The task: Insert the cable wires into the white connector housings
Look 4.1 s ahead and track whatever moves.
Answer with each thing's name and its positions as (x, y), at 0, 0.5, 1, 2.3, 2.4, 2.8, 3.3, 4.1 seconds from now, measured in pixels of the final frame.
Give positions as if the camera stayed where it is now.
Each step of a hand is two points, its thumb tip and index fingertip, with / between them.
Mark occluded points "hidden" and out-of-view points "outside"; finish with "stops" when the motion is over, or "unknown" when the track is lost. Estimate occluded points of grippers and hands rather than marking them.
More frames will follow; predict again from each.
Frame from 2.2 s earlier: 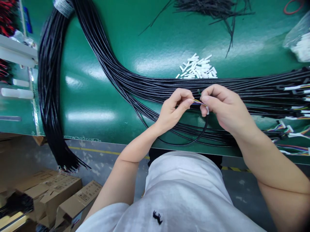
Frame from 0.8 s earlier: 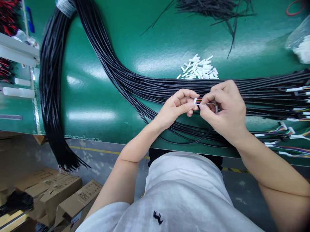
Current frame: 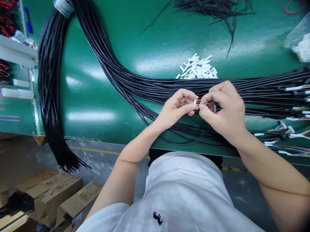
black cable with colored wires: (197, 140) (196, 139) (194, 141) (195, 141) (196, 141) (195, 141) (198, 141) (224, 151)
white connector housing: (195, 102) (192, 98) hidden (194, 101) (194, 101) (194, 103) (195, 106) outside
left hand: (200, 104)/(195, 99) (198, 102)/(193, 96) (197, 108)/(202, 101) (197, 102)/(195, 97) (198, 102)/(195, 97) (200, 108)/(193, 101) (199, 110)/(192, 103) (205, 133)/(208, 129)
right hand: (199, 104)/(202, 109) (199, 102)/(200, 103) (192, 108)/(193, 111) (200, 105)/(200, 108) (200, 105)/(200, 108) (199, 106)/(199, 110) (199, 108)/(199, 112) (263, 149)/(273, 152)

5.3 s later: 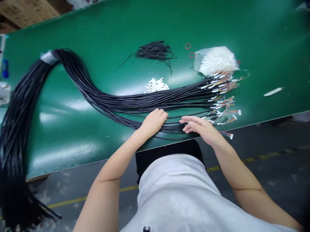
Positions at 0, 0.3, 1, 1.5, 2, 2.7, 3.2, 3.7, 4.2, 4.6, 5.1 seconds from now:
black cable with colored wires: hidden hidden (194, 107) (176, 132) (168, 130) (165, 123) (164, 124) (164, 122) (171, 125) (168, 123) (171, 125)
left hand: (165, 117)/(165, 118) (165, 120)/(167, 114) (156, 111)/(159, 112) (165, 133)/(166, 132) (157, 98)/(154, 106) (150, 97)/(153, 99) (148, 96)/(152, 100) (149, 96)/(152, 101) (160, 104)/(158, 107) (155, 100)/(154, 105) (145, 93)/(146, 94)
right hand: (185, 122)/(181, 119) (195, 112)/(190, 109) (240, 106)/(228, 96) (168, 105)/(172, 114) (153, 105)/(155, 105) (152, 104)/(157, 100) (149, 107)/(156, 104) (151, 101)/(156, 99) (155, 104)/(158, 101) (154, 105)/(163, 102) (158, 101)/(160, 104)

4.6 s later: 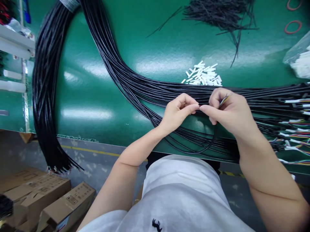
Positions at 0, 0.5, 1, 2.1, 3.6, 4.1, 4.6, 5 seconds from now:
left hand: (204, 104)/(194, 106) (183, 82)/(184, 83) (180, 73)/(182, 72) (200, 103)/(199, 101) (207, 105)/(199, 104) (206, 108)/(200, 105) (202, 98)/(195, 100) (198, 96)/(193, 101)
right hand: (196, 109)/(213, 108) (202, 103)/(204, 107) (206, 98)/(204, 101) (207, 104)/(202, 110) (208, 104)/(202, 108) (208, 104)/(204, 110) (206, 98)/(205, 99) (215, 87)/(212, 94)

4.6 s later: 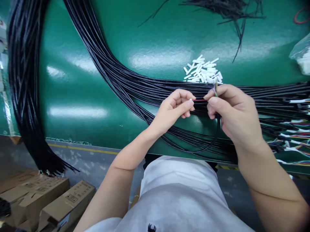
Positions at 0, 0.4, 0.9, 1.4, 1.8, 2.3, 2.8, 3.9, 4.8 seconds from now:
black cable with colored wires: (213, 142) (213, 142) (214, 144) (213, 145) (212, 150) (212, 148) (214, 144) stops
white connector housing: (191, 101) (191, 101) (192, 102) (192, 102) hidden hidden hidden (196, 107) (193, 103)
left hand: (201, 100)/(194, 100) (197, 97)/(191, 102) (196, 100)/(190, 105) (194, 99)/(189, 104) (201, 98)/(190, 104) (204, 101)/(189, 107) (198, 98)/(189, 106) (202, 104)/(197, 103) (200, 100)/(193, 104)
right hand: (206, 98)/(205, 100) (217, 86)/(213, 95) (215, 87)/(218, 96) (212, 90)/(216, 93) (198, 105)/(204, 111) (196, 109)/(201, 110) (211, 91)/(216, 97) (205, 106)/(204, 108) (205, 101)/(205, 101)

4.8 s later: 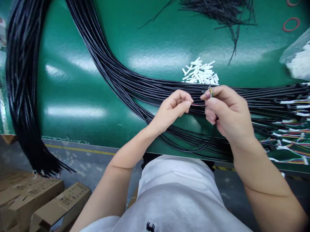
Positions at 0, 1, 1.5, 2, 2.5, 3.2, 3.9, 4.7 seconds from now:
black cable with colored wires: (209, 142) (206, 141) (203, 146) (201, 151) (210, 144) (208, 145) (207, 146) (206, 144)
right hand: (202, 100)/(202, 101) (207, 98)/(217, 95) unknown

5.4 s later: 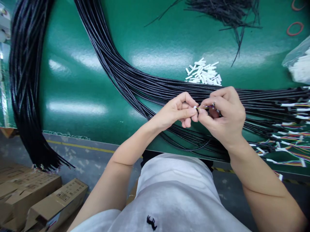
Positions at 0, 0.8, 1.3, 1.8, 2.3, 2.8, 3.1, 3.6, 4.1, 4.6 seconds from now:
white connector housing: (195, 108) (195, 100) (195, 102) (196, 104) (196, 105) (196, 106) (196, 107) (195, 101) stops
left hand: (205, 110)/(191, 107) (202, 95)/(194, 101) (207, 104)/(193, 106) (205, 105)/(195, 101) (206, 108)/(194, 103) (205, 109)/(192, 105) (207, 113)/(193, 106) (202, 98)/(197, 101) (206, 100)/(197, 102) (204, 98)/(198, 101)
right hand: (200, 107)/(199, 111) (205, 97)/(208, 96) (196, 108)/(201, 107) (205, 106)/(205, 110) (202, 106)/(202, 110) (201, 107)/(202, 111) (199, 108)/(201, 112) (205, 98)/(214, 98) (198, 101)/(204, 104) (211, 93)/(217, 95)

